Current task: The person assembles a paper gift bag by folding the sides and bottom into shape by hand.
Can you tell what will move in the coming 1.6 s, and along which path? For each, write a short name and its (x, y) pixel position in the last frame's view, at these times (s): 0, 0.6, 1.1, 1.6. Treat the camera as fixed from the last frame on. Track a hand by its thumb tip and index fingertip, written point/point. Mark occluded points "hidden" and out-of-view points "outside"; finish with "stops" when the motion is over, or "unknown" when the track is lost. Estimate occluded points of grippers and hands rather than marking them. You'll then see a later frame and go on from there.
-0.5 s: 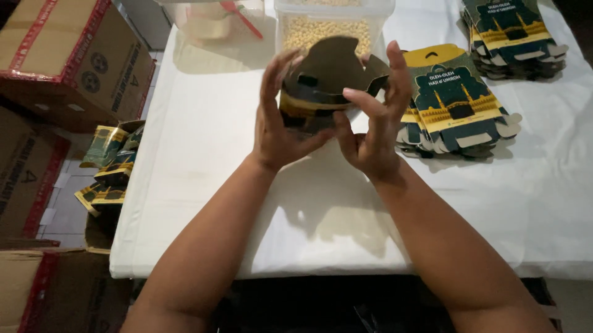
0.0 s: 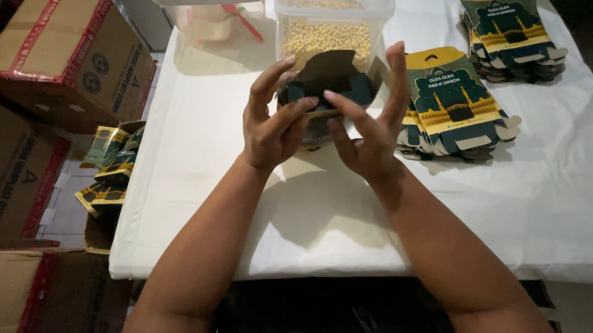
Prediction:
dark green and gold paper gift bag: (328, 100) (319, 102) (321, 110) (328, 106)
left hand: (302, 112)/(313, 100) (285, 91)/(303, 83) (323, 152)/(332, 114) (324, 135)/(315, 107)
right hand: (335, 115)/(327, 95) (361, 107)/(338, 88) (337, 159)/(352, 119) (331, 127)/(334, 120)

